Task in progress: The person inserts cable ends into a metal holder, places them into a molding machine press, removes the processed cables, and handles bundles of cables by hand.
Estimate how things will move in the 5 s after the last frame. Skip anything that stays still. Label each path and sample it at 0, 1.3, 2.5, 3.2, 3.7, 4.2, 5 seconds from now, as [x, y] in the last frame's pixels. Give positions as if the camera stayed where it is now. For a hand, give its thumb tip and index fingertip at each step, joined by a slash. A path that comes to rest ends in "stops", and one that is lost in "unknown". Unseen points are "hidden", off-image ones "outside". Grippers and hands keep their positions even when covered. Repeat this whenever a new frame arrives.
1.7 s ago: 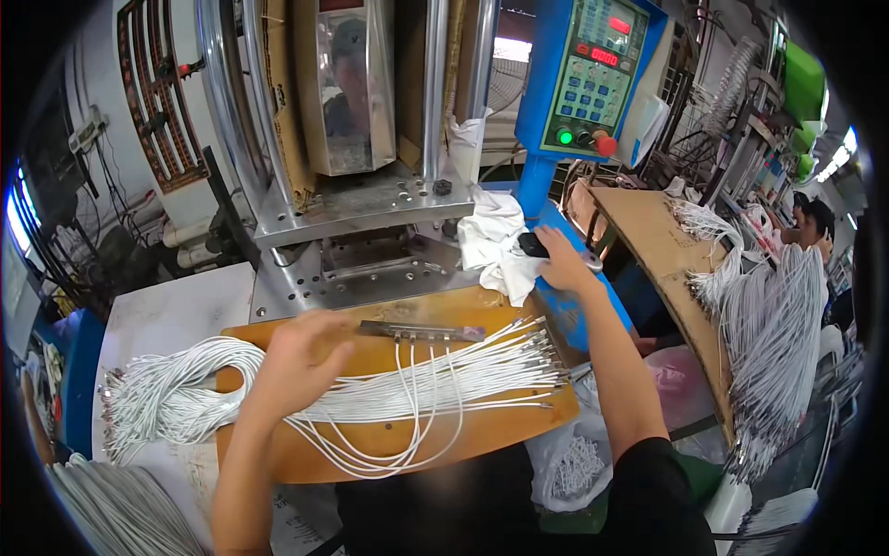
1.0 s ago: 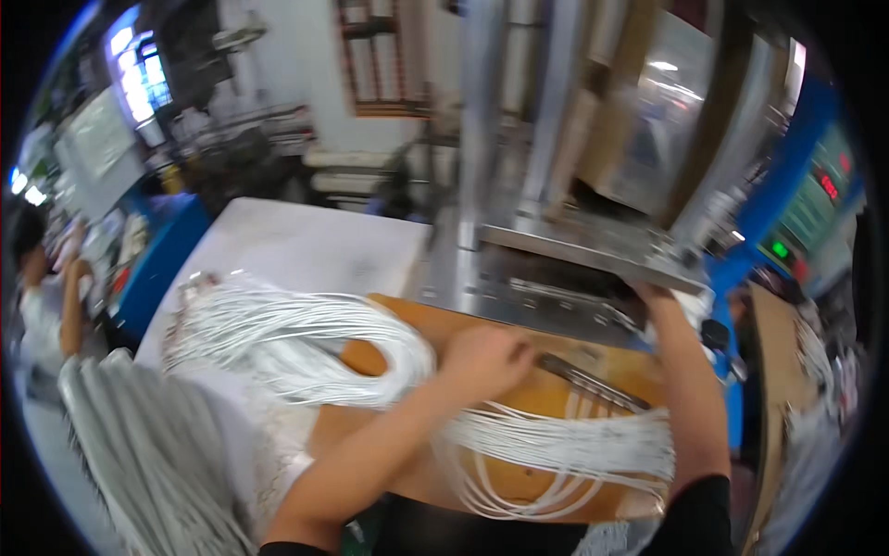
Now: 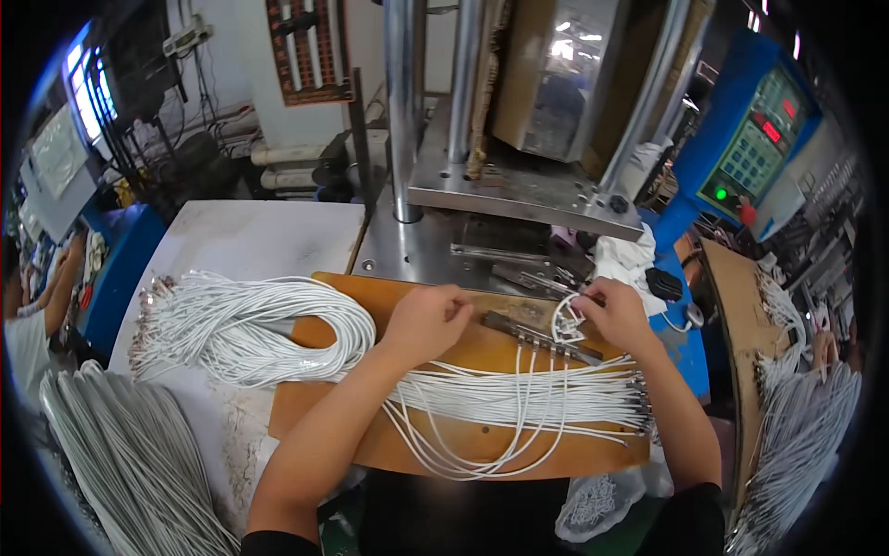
metal cable holder bar: [542, 338] [542, 338] [532, 317] hidden hidden hidden hidden
set of four white cables: [507, 448] [507, 448] [542, 398] [479, 342] [487, 332] stops
left hand: [467, 310]/[463, 306] [494, 209]/[485, 196] [580, 408]/[560, 363] [532, 281]/[519, 282] [491, 243]/[491, 222] [484, 241]/[482, 224] [435, 450]/[471, 420]
right hand: [579, 302]/[585, 298] [739, 366]/[748, 357] [586, 322]/[586, 320] [568, 217]/[560, 202] [517, 247]/[512, 233] [519, 239]/[516, 228] [498, 208]/[494, 194]

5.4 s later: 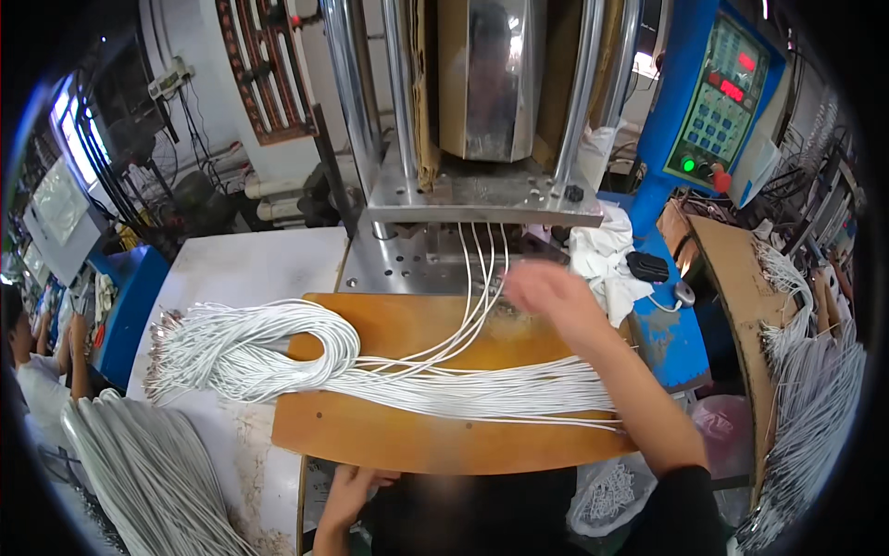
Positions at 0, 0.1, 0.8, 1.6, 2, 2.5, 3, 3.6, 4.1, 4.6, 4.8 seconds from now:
metal cable holder bar: [517, 279] [517, 279] [517, 279] [517, 279] [517, 279] [517, 279] [517, 279] [540, 307] [528, 297] [526, 305] [533, 307]
set of four white cables: hidden hidden hidden hidden hidden [519, 360] [521, 449] [497, 427] [502, 430] [503, 432] [509, 432]
large bundle of white cables: [479, 395] [479, 395] [479, 395] [503, 391] [516, 384] [494, 395] stops
left hand: [390, 466]/[400, 462] [374, 458]/[384, 459] [374, 455]/[382, 454] [472, 411]/[466, 373] [464, 385]/[457, 379] [447, 411]/[447, 421] [569, 388]/[570, 404] [535, 339]/[539, 344] [538, 355]/[540, 363] [539, 344]/[537, 360] [531, 336]/[530, 354]
right hand: [522, 301]/[513, 278] [558, 429]/[555, 382] [577, 455]/[573, 411] [593, 420]/[597, 356] [567, 369]/[566, 354] [585, 369]/[579, 359] [572, 375]/[557, 339] [558, 322]/[547, 308] [556, 319]/[538, 325] [555, 329]/[541, 326] [552, 337]/[545, 327]

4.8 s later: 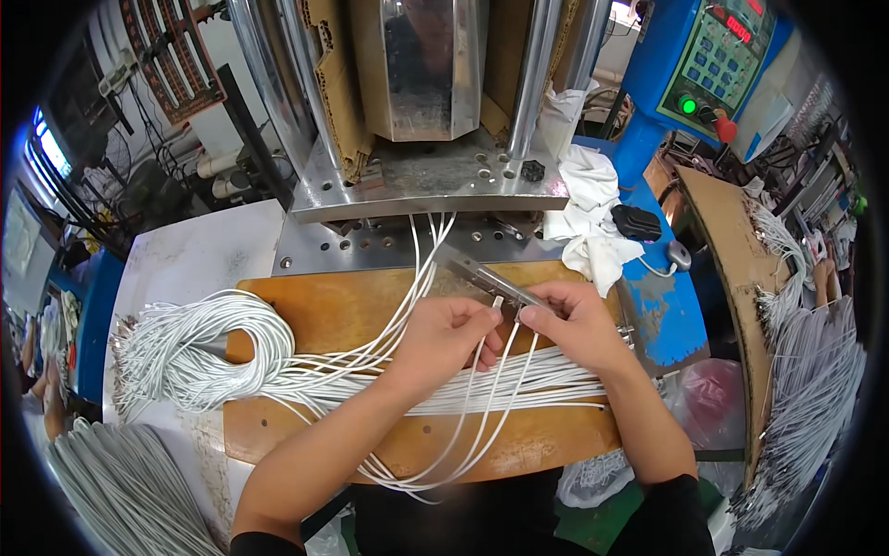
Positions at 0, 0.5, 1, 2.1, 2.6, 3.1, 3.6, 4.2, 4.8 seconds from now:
metal cable holder bar: hidden hidden hidden hidden hidden hidden hidden [499, 281] [520, 265]
metal cable holder bar: [493, 282] [518, 286] [530, 282] [505, 293] [500, 294] [529, 328] [529, 328] [529, 328] [505, 299]
set of four white cables: [407, 309] [407, 309] [407, 309] [407, 309] [407, 309] [407, 309] [413, 284] [409, 341] [231, 284]
set of four white cables: [472, 438] [483, 407] [481, 426] [478, 434] [477, 433] [477, 438] [477, 438] [477, 438] [479, 426]
white plastic molding runner: hidden hidden hidden hidden hidden hidden hidden [497, 256] [506, 275]
left hand: [497, 313]/[497, 334] [541, 469]/[543, 448] [541, 517]/[538, 513] [494, 310]/[480, 322] [492, 307]/[482, 320] [418, 243]/[414, 224] [441, 220]/[459, 226] [382, 365]/[411, 383] [499, 381]/[489, 332]
right hand: [524, 311]/[515, 298] [529, 307]/[527, 297] [532, 299]/[531, 293] [532, 318]/[533, 300] [528, 318]/[528, 300] [509, 249]/[516, 240] [493, 173]/[500, 147] [505, 250]/[523, 252] [569, 318]/[576, 311]

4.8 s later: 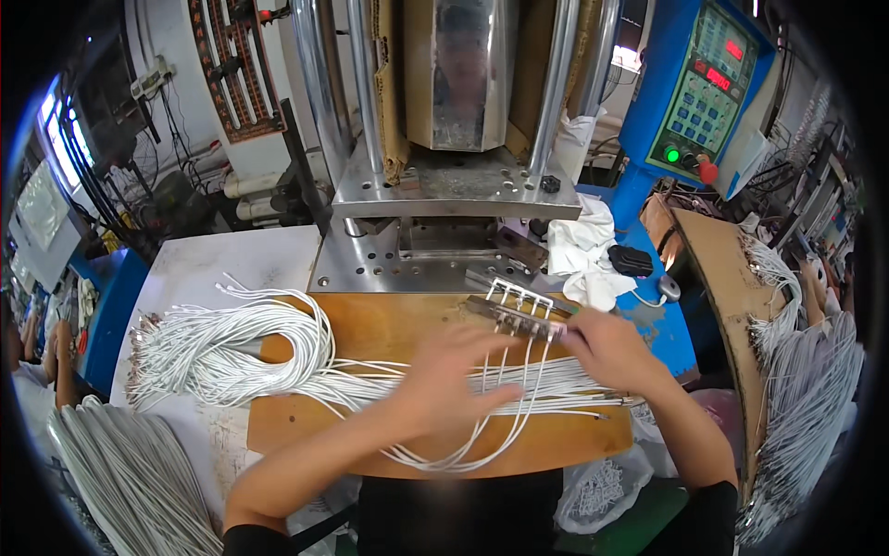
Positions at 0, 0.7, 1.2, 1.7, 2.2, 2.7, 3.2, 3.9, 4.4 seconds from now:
set of four white cables: [493, 424] [448, 348] [447, 328] [452, 321] stops
large bundle of white cables: [514, 389] [514, 389] [514, 389] [514, 389] [514, 389] [514, 389] [462, 371] [492, 382] [499, 385]
left hand: [511, 387]/[505, 346] [492, 278]/[486, 272] [460, 247]/[454, 230] [432, 419]/[435, 368] [357, 460]/[387, 431] [372, 467]/[390, 430] [383, 375]/[350, 353] [447, 383]/[441, 363] [416, 346]/[419, 350]
right hand: [571, 341]/[578, 337] [539, 206]/[531, 196] [475, 251]/[472, 234] [528, 369]/[521, 324] [559, 453]/[539, 421] [547, 462]/[539, 417] [571, 364]/[581, 341] [676, 365]/[683, 352] [539, 366]/[543, 350]

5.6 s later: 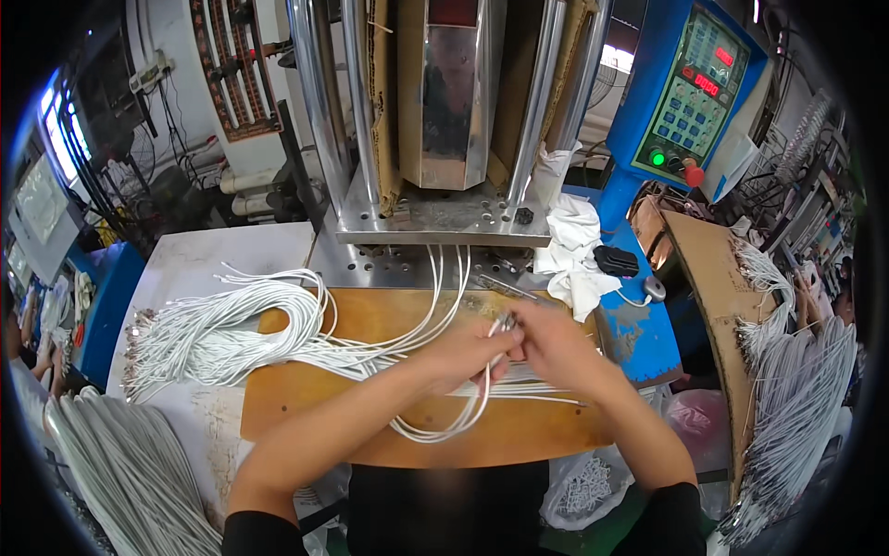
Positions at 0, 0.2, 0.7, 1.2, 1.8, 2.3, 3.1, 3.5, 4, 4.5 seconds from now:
metal cable holder bar: [517, 292] [516, 289] [504, 299] [483, 307] [501, 302] [490, 307] [495, 313] [494, 318] [510, 302] [501, 313]
left hand: [518, 337]/[516, 361] [494, 320]/[502, 333] [508, 348]/[505, 359] [506, 357]/[502, 362] [495, 327]/[499, 343] [498, 348]/[498, 348] [496, 341]/[493, 353] [497, 349]/[493, 358] [460, 295]/[472, 305] [491, 333]/[491, 349]
right hand: [533, 332]/[516, 304] [537, 306]/[528, 285] [527, 317]/[524, 337] [518, 331]/[501, 320] [528, 316]/[515, 324] [521, 328]/[506, 324] [517, 341]/[514, 327] [517, 347]/[514, 333] [528, 329]/[526, 322] [522, 341]/[520, 328]

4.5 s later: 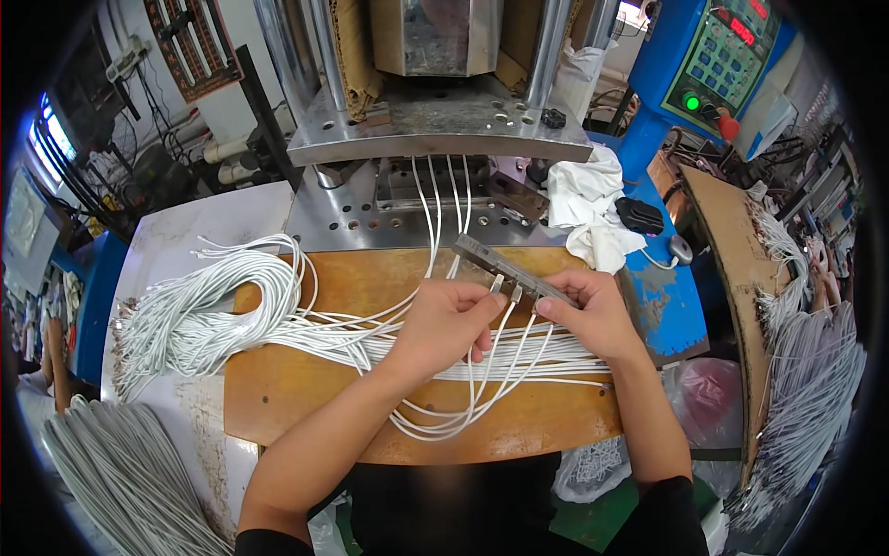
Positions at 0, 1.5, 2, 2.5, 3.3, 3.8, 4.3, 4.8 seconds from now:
metal cable holder bar: [514, 274] [519, 280] [520, 280] [520, 279] [520, 278] [543, 294] stops
set of four white cables: [436, 257] [436, 257] [436, 257] [436, 257] [436, 257] [436, 257] [423, 263] [399, 259]

